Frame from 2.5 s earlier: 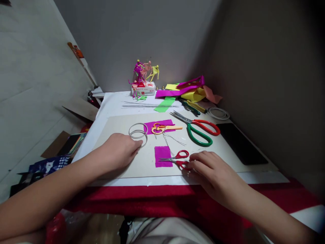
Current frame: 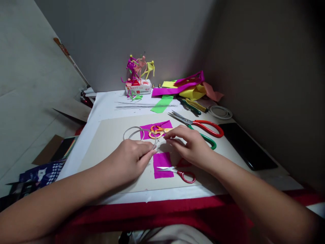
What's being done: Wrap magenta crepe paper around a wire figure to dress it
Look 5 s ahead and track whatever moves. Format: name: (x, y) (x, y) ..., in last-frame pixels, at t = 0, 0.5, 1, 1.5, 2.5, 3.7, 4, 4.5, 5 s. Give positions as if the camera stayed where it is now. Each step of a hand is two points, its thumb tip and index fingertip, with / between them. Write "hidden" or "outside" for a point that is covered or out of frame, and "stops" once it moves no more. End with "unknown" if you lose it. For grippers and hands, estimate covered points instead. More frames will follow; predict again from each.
thin white tape roll: (143, 141) (146, 147) (142, 149) (143, 147) stops
left hand: (154, 151)/(151, 160) (153, 155)/(148, 165) (153, 158)/(148, 163) (153, 156)/(149, 162) (154, 157)/(148, 163) (152, 155)/(144, 162) stops
right hand: (170, 141)/(165, 140) (170, 146)/(169, 149) (169, 150)/(170, 154) (169, 149)/(171, 153) (173, 147)/(174, 146) (165, 149)/(162, 153) (165, 151)/(159, 156) (162, 155)/(157, 157) (185, 156)/(181, 156)

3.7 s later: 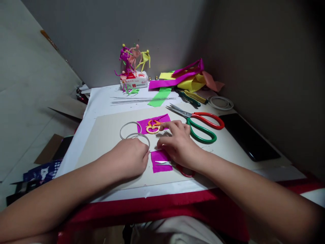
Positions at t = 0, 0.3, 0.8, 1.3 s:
right hand: (163, 144)/(159, 148) (162, 145)/(156, 151) (159, 150)/(155, 152) (183, 151)/(179, 151)

